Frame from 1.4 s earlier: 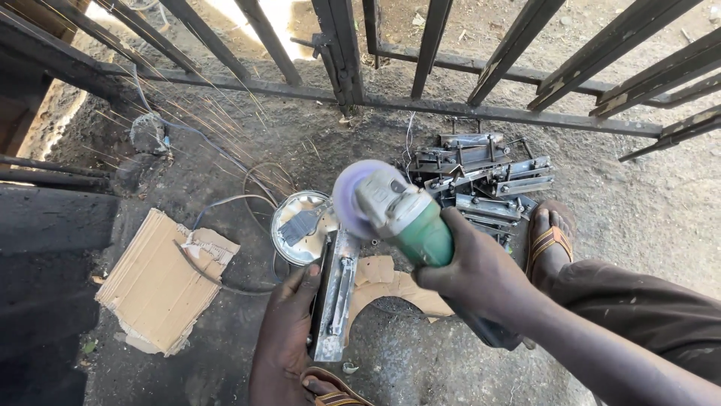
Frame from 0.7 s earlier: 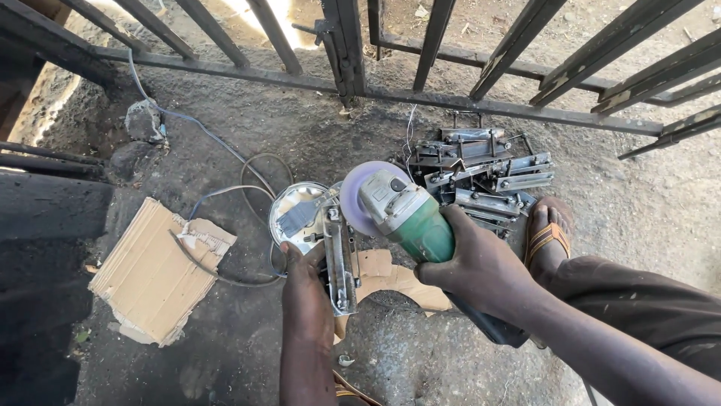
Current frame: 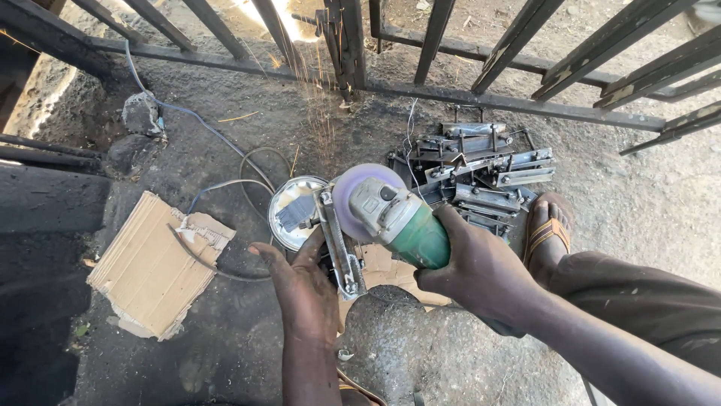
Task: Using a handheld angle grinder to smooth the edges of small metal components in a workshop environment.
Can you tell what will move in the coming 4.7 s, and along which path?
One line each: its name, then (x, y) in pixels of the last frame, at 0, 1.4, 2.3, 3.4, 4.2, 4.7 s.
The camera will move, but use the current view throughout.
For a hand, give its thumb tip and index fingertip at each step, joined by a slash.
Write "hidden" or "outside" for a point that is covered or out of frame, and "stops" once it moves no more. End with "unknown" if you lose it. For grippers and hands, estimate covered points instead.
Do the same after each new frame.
green angle grinder: (421, 239) (417, 263) (435, 225) (447, 214) (470, 191) (466, 192)
metal bracket with bolts: (339, 244) (278, 256) (272, 270) (317, 235) (322, 188) (288, 223)
left hand: (250, 251)/(326, 225) (252, 242)/(261, 239) (213, 254)/(227, 243) (284, 254)/(280, 252) (302, 241)/(308, 214) (258, 236)/(282, 217)
right hand: (422, 281)/(431, 233) (426, 304)/(432, 259) (425, 264)/(433, 231) (429, 246)/(444, 220) (447, 210)/(459, 186) (448, 216)/(456, 189)

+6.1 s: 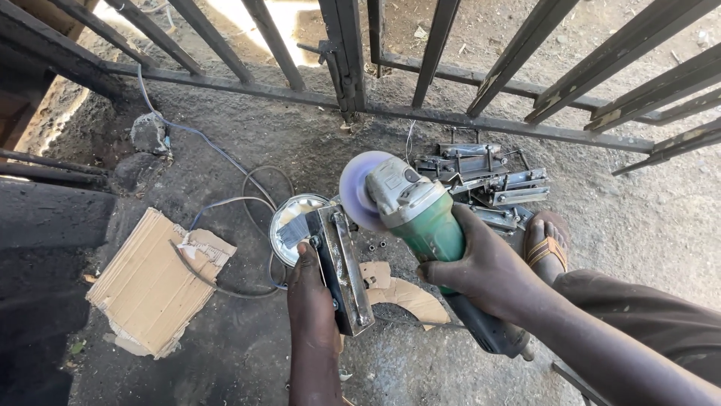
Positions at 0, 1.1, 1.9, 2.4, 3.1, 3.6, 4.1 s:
green angle grinder: (435, 237) (417, 278) (424, 296) (428, 283) (421, 301) (436, 273) (420, 290)
metal bracket with bolts: (340, 270) (310, 268) (257, 268) (253, 268) (255, 273) (288, 269) (285, 261)
left hand: (299, 245)/(318, 241) (268, 256)/(298, 238) (217, 270)/(242, 245) (213, 275)/(230, 244) (205, 272)/(224, 242) (261, 255)/(263, 244) (269, 254)/(277, 250)
right hand: (422, 273)/(434, 236) (419, 322)/(410, 270) (428, 344)/(423, 302) (431, 329)/(437, 288) (419, 344)/(413, 295) (432, 318)/(439, 271) (425, 333)/(433, 293)

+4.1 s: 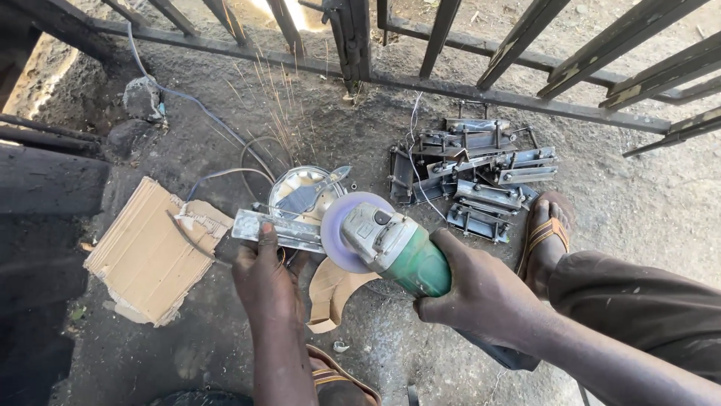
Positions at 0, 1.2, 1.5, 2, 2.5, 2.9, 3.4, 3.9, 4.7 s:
green angle grinder: (419, 266) (429, 260) (420, 268) (412, 276) (411, 277) (414, 279) (413, 284) (414, 283) (419, 277)
metal bracket with bolts: (282, 233) (239, 249) (240, 243) (251, 243) (267, 243) (279, 248) (280, 251) (278, 252) (295, 258)
left hand: (265, 226)/(273, 222) (201, 236)/(217, 219) (220, 227)/(210, 236) (238, 218)/(212, 225) (250, 218)/(229, 216) (255, 219)/(247, 209) (249, 222)/(246, 213) (228, 227)/(260, 207) (255, 220)/(256, 220)
right hand: (422, 309)/(433, 270) (418, 293)/(412, 254) (413, 310)/(417, 252) (418, 318)/(432, 276) (421, 319)/(426, 272) (421, 319)/(430, 272) (424, 325)/(425, 273) (426, 323)/(422, 270) (423, 297)/(402, 295)

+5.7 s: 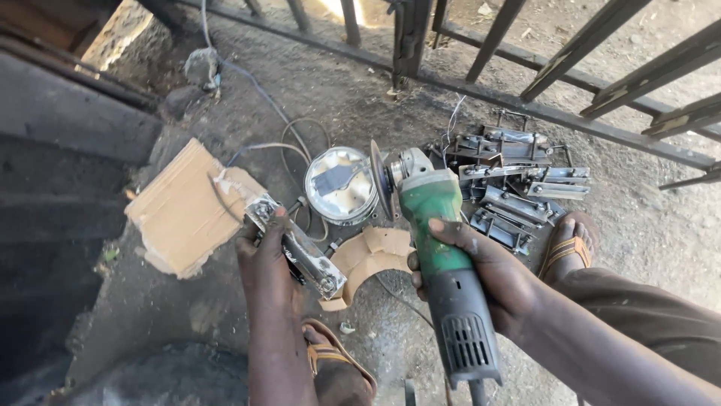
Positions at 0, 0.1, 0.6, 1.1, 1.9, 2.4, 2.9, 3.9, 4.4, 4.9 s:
green angle grinder: (439, 242) (429, 256) (346, 344) (358, 332) (447, 250) (590, 198) (615, 192) (517, 210) (515, 207) (569, 213)
metal bracket with bolts: (295, 246) (283, 270) outside outside hidden hidden hidden hidden hidden hidden
metal bracket with bolts: (438, 169) (438, 169) (438, 169) (438, 169) (438, 169) (438, 169) (435, 183) (320, 260) (419, 223) (419, 223)
left hand: (281, 210)/(268, 213) (263, 235)/(254, 249) outside outside (399, 278)/(386, 270) (419, 203)/(416, 206) (437, 194)/(429, 197) (285, 264)/(327, 239) (233, 225)/(257, 236) (398, 206)/(401, 222)
right hand: (432, 226)/(420, 244) (418, 233)/(401, 252) (326, 338)/(329, 334) (344, 326)/(347, 325) (434, 234)/(424, 244) (519, 168)/(510, 183) (539, 159)/(528, 172) (513, 191)/(497, 201) (500, 188)/(489, 200) (561, 188)/(546, 193)

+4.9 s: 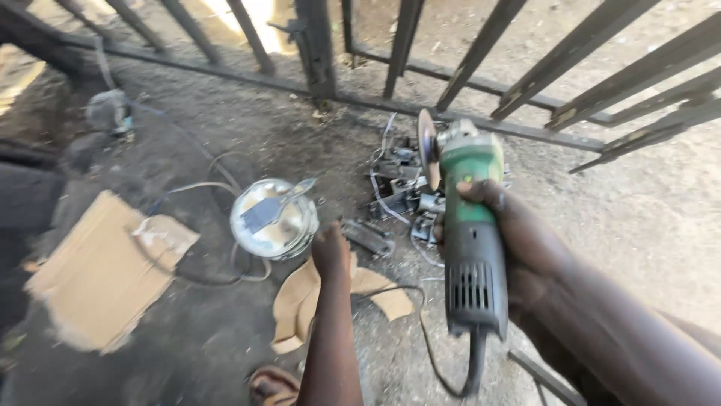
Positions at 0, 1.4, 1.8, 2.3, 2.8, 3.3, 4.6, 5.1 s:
green angle grinder: (473, 214) (414, 266) (383, 290) (386, 296) (384, 284) (386, 293) (388, 290) (386, 276)
metal bracket with bolts: (367, 237) (266, 245) (258, 238) (274, 238) (286, 249) (280, 245) (280, 243) (270, 249)
left hand: (334, 227)/(340, 243) (221, 229)/(254, 213) (219, 221)/(249, 202) (239, 221)/(262, 207) (254, 218)/(279, 206) (249, 217)/(275, 207) (247, 222)/(268, 202) (229, 221)/(257, 207)
right hand: (460, 192)/(453, 198) (396, 262)/(400, 267) (372, 316)/(369, 289) (375, 324)/(368, 289) (371, 317)/(369, 262) (372, 326)/(369, 281) (378, 324)/(369, 281) (370, 307)/(372, 251)

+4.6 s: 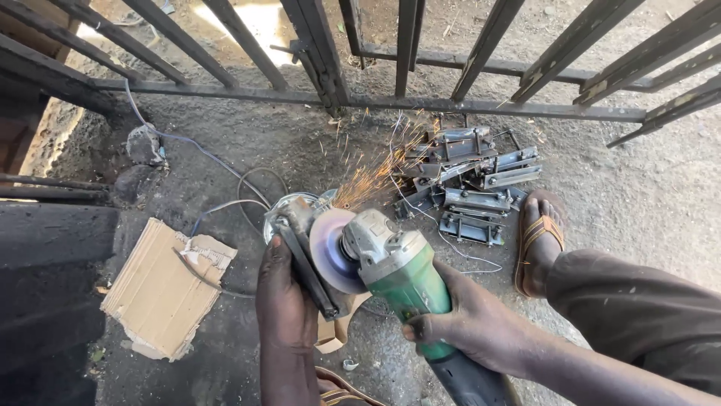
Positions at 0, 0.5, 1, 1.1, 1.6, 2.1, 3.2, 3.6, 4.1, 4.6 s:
green angle grinder: (417, 295) (413, 280) (411, 278) (410, 275) (412, 284) (411, 282) (411, 270) (416, 271) (437, 220) (428, 237)
metal bracket with bolts: (309, 257) (301, 264) (310, 274) (313, 275) (310, 277) (314, 279) (317, 274) (321, 273) (345, 283) (350, 296)
left hand: (277, 240)/(294, 217) (260, 242)/(284, 224) (278, 236)/(298, 226) (287, 246)/(298, 234) (275, 249)/(293, 243) (281, 242)/(302, 237) (284, 235)/(306, 231) (284, 232)/(306, 236) (311, 244)/(335, 236) (327, 249)/(349, 250)
right hand: (408, 331)/(397, 287) (399, 314)/(398, 256) (404, 320)/(398, 254) (404, 317)/(399, 260) (406, 326)/(402, 261) (399, 328)/(404, 281) (407, 323)/(409, 281) (411, 318)/(417, 272) (425, 258)/(439, 222) (420, 277)/(431, 239)

